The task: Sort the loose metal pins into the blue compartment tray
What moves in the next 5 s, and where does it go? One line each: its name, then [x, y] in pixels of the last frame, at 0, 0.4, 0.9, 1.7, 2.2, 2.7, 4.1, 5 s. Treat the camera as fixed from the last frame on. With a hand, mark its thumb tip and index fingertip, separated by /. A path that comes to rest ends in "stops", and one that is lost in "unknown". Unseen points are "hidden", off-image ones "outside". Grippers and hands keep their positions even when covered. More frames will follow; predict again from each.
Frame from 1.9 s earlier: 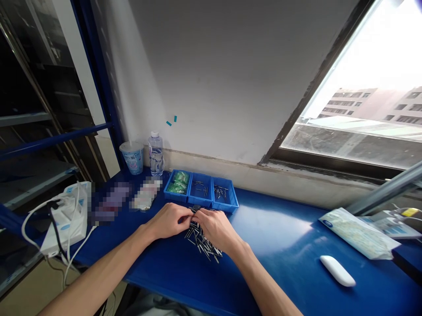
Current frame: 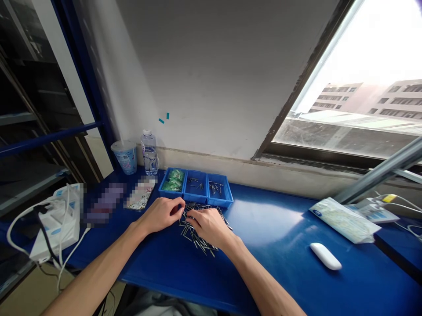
left hand: [183, 208]/[184, 210] [183, 208]/[183, 210] [183, 210]/[184, 211] [186, 212]/[187, 213] [187, 208]/[185, 211] [183, 209]/[185, 215] [183, 212]/[181, 220] [184, 212]/[181, 220]
right hand: [188, 217]/[189, 220] [189, 216]/[189, 221] [193, 210]/[191, 214] [189, 212]/[188, 211] [191, 210]/[190, 210] [191, 208]/[190, 211] [189, 212]/[190, 211] [189, 213]/[190, 213]

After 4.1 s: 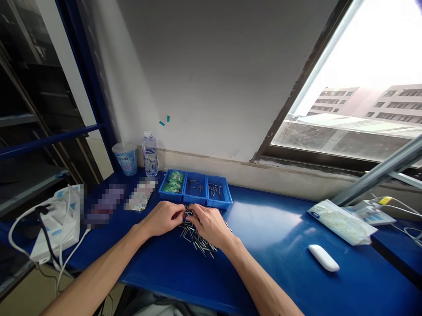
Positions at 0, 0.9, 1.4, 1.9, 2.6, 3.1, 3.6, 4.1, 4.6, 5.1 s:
thin metal pin: hidden hidden hidden hidden [186, 215] [190, 208] [198, 202] hidden hidden hidden
left hand: [183, 213]/[181, 221] [183, 214]/[181, 222] [184, 214]/[179, 222] [184, 215]/[180, 223] [184, 215]/[181, 223] [185, 211]/[188, 215] [187, 222]/[183, 220] [185, 216]/[186, 218] stops
right hand: [189, 214]/[189, 213] [189, 214]/[189, 215] [188, 214]/[189, 214] [188, 215]/[190, 216] [188, 215]/[190, 217] [196, 209]/[193, 213] [200, 202]/[198, 203] [191, 215]/[189, 218] stops

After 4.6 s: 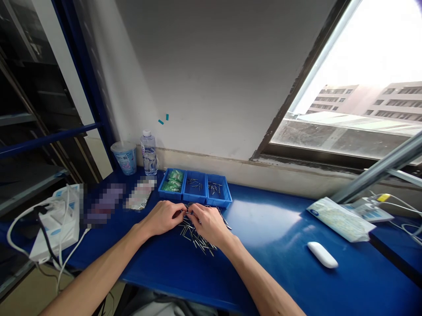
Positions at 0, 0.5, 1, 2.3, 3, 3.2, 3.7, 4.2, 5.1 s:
left hand: [184, 213]/[186, 217] [184, 213]/[184, 219] [183, 214]/[181, 220] [184, 215]/[181, 222] [184, 216]/[181, 223] [183, 216]/[181, 223] [184, 216]/[179, 223] [184, 215]/[183, 221] [181, 208]/[180, 211]

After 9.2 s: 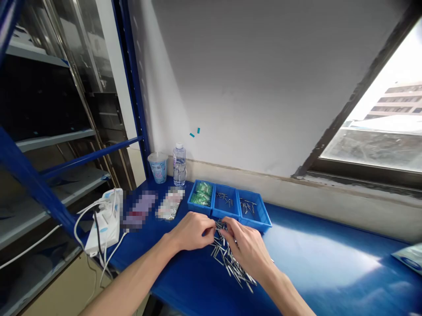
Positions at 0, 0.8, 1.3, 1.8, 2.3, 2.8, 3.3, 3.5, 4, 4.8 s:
right hand: [222, 227]/[221, 226] [221, 227]/[222, 230] [226, 227]/[221, 228] [223, 226]/[221, 228] [222, 228]/[220, 230] [223, 228]/[222, 234] [221, 228]/[222, 233] [220, 229]/[221, 233] [220, 229]/[220, 232] [220, 230]/[221, 236]

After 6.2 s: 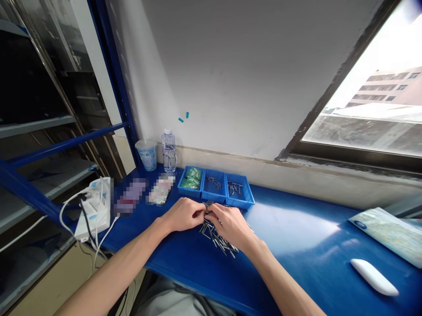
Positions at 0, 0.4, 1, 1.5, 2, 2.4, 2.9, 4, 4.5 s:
thin metal pin: hidden [206, 210] [209, 204] [228, 191] hidden hidden hidden hidden hidden
left hand: [201, 213]/[198, 220] [202, 213]/[197, 219] [204, 204]/[204, 206] [197, 217]/[198, 214] [198, 219]/[196, 217] [200, 208]/[199, 210] [205, 207]/[205, 209] [202, 210]/[202, 217] [202, 210]/[201, 216]
right hand: [209, 211]/[210, 217] [209, 211]/[209, 216] [218, 205]/[214, 207] [228, 192]/[227, 187] [217, 201]/[213, 194] [212, 204]/[209, 199] [209, 207]/[206, 210] [209, 207]/[209, 212] [210, 207]/[209, 212]

